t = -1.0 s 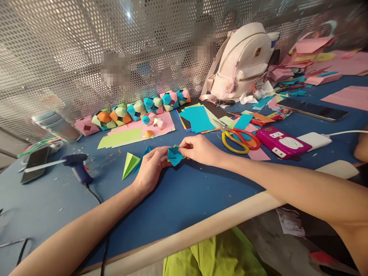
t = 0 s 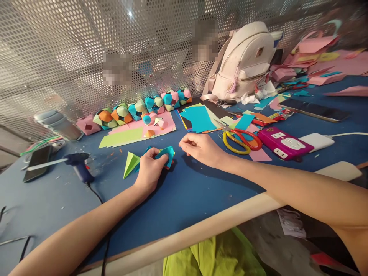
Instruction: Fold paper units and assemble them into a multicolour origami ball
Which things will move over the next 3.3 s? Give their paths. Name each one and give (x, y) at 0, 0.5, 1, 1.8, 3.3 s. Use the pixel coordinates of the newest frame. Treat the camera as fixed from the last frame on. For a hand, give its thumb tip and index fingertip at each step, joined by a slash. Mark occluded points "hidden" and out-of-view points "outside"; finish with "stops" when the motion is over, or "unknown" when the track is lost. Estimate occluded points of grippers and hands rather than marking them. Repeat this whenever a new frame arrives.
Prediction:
blue and green folded paper piece: (167, 156) (170, 157) (173, 157) stops
left hand: (171, 155)/(164, 158) (171, 157)/(169, 158) (174, 157)/(176, 159) (174, 160)/(176, 159) (174, 156)/(172, 158)
right hand: (181, 145)/(183, 151) (176, 153)/(177, 155) (179, 150)/(179, 156) (177, 154)/(177, 157) (179, 154)/(183, 158)

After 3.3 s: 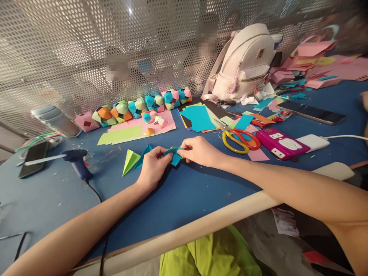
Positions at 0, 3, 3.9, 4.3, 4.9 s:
blue and green folded paper piece: (174, 156) hidden (152, 203) (152, 207) (151, 209)
dark blue hot glue gun: (77, 160) (140, 160) (189, 224) (189, 227) (197, 211)
right hand: (178, 152)/(183, 157) (132, 185)/(133, 181) (189, 227)/(199, 240) (190, 231)/(201, 243) (191, 220)/(203, 231)

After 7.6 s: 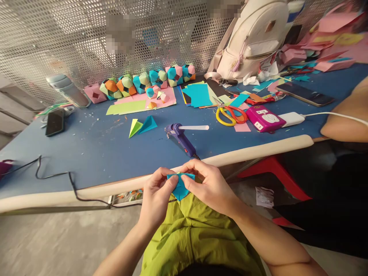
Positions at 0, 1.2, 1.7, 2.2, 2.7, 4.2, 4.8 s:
blue and green folded paper piece: (181, 186) (180, 189) (179, 187) (180, 185) (172, 179) (177, 179) (179, 179)
left hand: (176, 175)/(175, 182) (176, 178)/(178, 183) (174, 179)/(177, 178) (174, 177)/(176, 175) (165, 175)/(169, 174) (172, 175)/(172, 175) (169, 175)/(170, 172)
right hand: (183, 177)/(180, 174) (181, 180)/(178, 180) (182, 175)/(177, 181) (183, 175)/(177, 179) (173, 182)/(171, 168) (183, 172)/(177, 172) (182, 171)/(176, 173)

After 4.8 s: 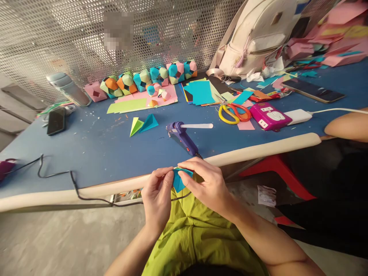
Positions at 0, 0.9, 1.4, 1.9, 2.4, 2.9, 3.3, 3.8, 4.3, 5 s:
blue and green folded paper piece: (181, 179) (174, 176) (164, 169) (162, 168) (163, 168) (163, 168) (163, 169) (163, 170) (163, 169) (167, 175)
dark blue hot glue gun: (180, 132) (180, 132) (185, 135) (188, 177) (187, 180) (186, 178) (187, 177) (189, 178) (192, 175) (187, 127)
left hand: (170, 175)/(172, 171) (169, 171)/(166, 169) (159, 165)/(155, 162) (160, 162)/(157, 162) (159, 163)/(158, 162) (159, 163)/(159, 162) (158, 164)/(159, 163) (159, 165)/(159, 164) (158, 164)/(157, 163) (163, 167)/(162, 166)
right hand: (184, 171)/(178, 172) (189, 155)/(187, 145) (183, 148)/(183, 148) (191, 182)/(190, 185) (191, 185)/(187, 186) (189, 182)/(187, 185) (191, 181)/(190, 187) (191, 183)/(192, 188) (193, 180)/(195, 186) (184, 132)/(188, 134)

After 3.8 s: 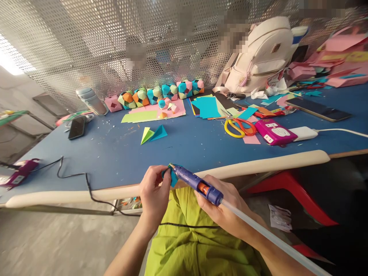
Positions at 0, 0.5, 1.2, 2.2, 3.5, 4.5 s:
blue and green folded paper piece: (172, 176) (172, 175) (176, 182) (185, 188) (185, 196) (183, 178)
dark blue hot glue gun: (198, 185) (201, 182) (195, 138) stops
left hand: (168, 172)/(169, 171) (168, 171)/(167, 170) (173, 174)/(171, 173) (180, 178)/(179, 182) (180, 180)/(179, 187) (178, 178)/(174, 176)
right hand: (199, 191)/(200, 195) (201, 188)/(202, 194) (193, 143)/(195, 145) (187, 179)/(185, 181) (186, 177)/(187, 191) (188, 175)/(185, 179)

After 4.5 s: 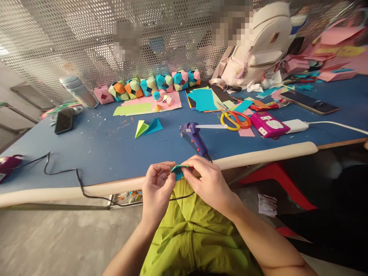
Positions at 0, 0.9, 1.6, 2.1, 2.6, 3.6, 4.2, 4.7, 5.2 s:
blue and green folded paper piece: (179, 171) (178, 159) (170, 143) (169, 144) (169, 146) (169, 147) (173, 151) (180, 158) (180, 161)
dark blue hot glue gun: (191, 133) (191, 133) (204, 143) (194, 152) (191, 153) (193, 154) (197, 133) (196, 127) (196, 127)
left hand: (174, 172)/(170, 170) (177, 155)/(175, 156) (169, 138)/(167, 141) (169, 139)/(168, 142) (169, 141)/(167, 144) (168, 141)/(166, 145) (172, 144)/(167, 148) (178, 151)/(176, 153) (175, 152)/(175, 156)
right hand: (184, 168)/(181, 172) (199, 149)/(196, 149) (197, 148)/(197, 146) (191, 156)/(192, 156) (192, 157)/(193, 159) (191, 156)/(194, 159) (192, 135)/(198, 139) (189, 151)/(187, 149) (185, 150)/(184, 155)

